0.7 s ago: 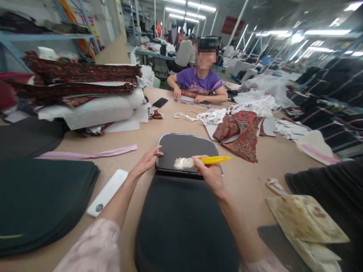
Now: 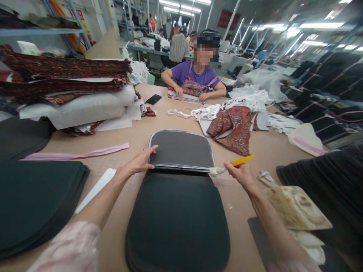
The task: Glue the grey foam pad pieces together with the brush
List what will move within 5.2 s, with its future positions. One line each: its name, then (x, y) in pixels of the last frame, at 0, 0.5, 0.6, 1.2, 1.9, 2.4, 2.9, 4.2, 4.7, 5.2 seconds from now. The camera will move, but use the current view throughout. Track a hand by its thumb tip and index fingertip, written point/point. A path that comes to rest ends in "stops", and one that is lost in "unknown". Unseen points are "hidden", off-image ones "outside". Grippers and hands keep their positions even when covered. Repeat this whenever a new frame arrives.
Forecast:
yellow-handled glue brush: (231, 165) (248, 165) (243, 168) (245, 162) (268, 191) (277, 244) (258, 270) (235, 236) (237, 236) (235, 239)
grey foam pad: (181, 149) (181, 148) (181, 148) (203, 141) (202, 167) (196, 205) (185, 224) (178, 219) (178, 213) (179, 219)
left hand: (154, 166)/(158, 147) (148, 161)/(159, 155) (148, 159)/(158, 154) (161, 129)/(157, 125) (171, 191)/(176, 164) (153, 217)/(145, 170) (148, 219)/(139, 181) (143, 215)/(136, 184) unknown
right hand: (225, 163)/(229, 171) (240, 161)/(235, 158) (235, 165)/(232, 162) (229, 164)/(234, 150) (252, 190)/(255, 183) (252, 235)/(262, 233) (235, 259)/(245, 259) (224, 240)/(226, 233) (225, 241)/(228, 232) (225, 243)/(225, 236)

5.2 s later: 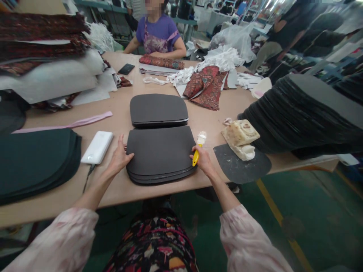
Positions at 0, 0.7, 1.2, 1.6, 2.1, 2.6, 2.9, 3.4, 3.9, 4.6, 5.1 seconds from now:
yellow-handled glue brush: (198, 152) (192, 160) (196, 161) (195, 153) (196, 154) (197, 154) (198, 154) (197, 153) (181, 149) (175, 148) (156, 142)
grey foam pad: (161, 151) (161, 154) (160, 158) (161, 159) (161, 157) (163, 152) (164, 149) (163, 152) (162, 157) (159, 159) (157, 158)
left hand: (136, 153)/(123, 135) (134, 156)/(124, 136) (137, 158)/(144, 153) (158, 154)/(161, 145) (172, 140)/(174, 136) (181, 133)/(181, 134) (182, 132)/(182, 134) (180, 131)/(181, 124) (148, 147)/(144, 138) (139, 151)/(141, 144) (133, 153)/(131, 144)
right hand: (192, 155)/(193, 153) (183, 162)/(185, 155) (186, 161)/(187, 158) (188, 151)/(188, 146) (190, 152)/(189, 149) (191, 152)/(190, 150) (191, 152)/(191, 149) (192, 152)/(191, 151) (174, 151)/(174, 149) (167, 151)/(169, 150) (148, 146)/(148, 144)

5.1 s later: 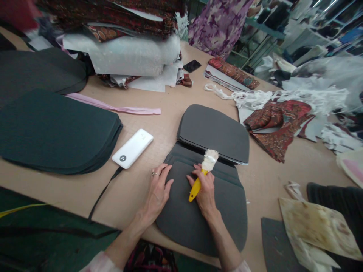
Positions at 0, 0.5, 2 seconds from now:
left hand: (170, 178)/(173, 167) (170, 180)/(167, 161) (171, 180)/(181, 171)
right hand: (189, 176)/(191, 173) (192, 174)/(196, 172) (193, 172)/(196, 167)

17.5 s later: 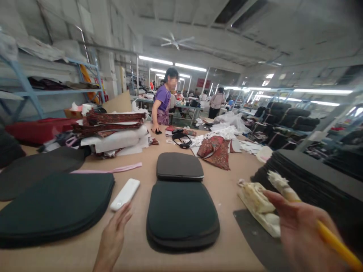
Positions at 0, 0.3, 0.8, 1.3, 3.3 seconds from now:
yellow-handled glue brush: (312, 219) (254, 216) (227, 201) (224, 213) (315, 225)
dark green foam pad: (183, 210) (183, 210) (188, 203) (188, 204) (178, 206)
left hand: (128, 213)/(129, 203) (157, 211)/(155, 200) (165, 199)/(154, 192) (166, 197)/(158, 187) unknown
right hand: (306, 207)/(294, 206) (241, 203)/(235, 198) (221, 197)/(219, 200) (215, 208)/(216, 211) (302, 214)/(302, 218)

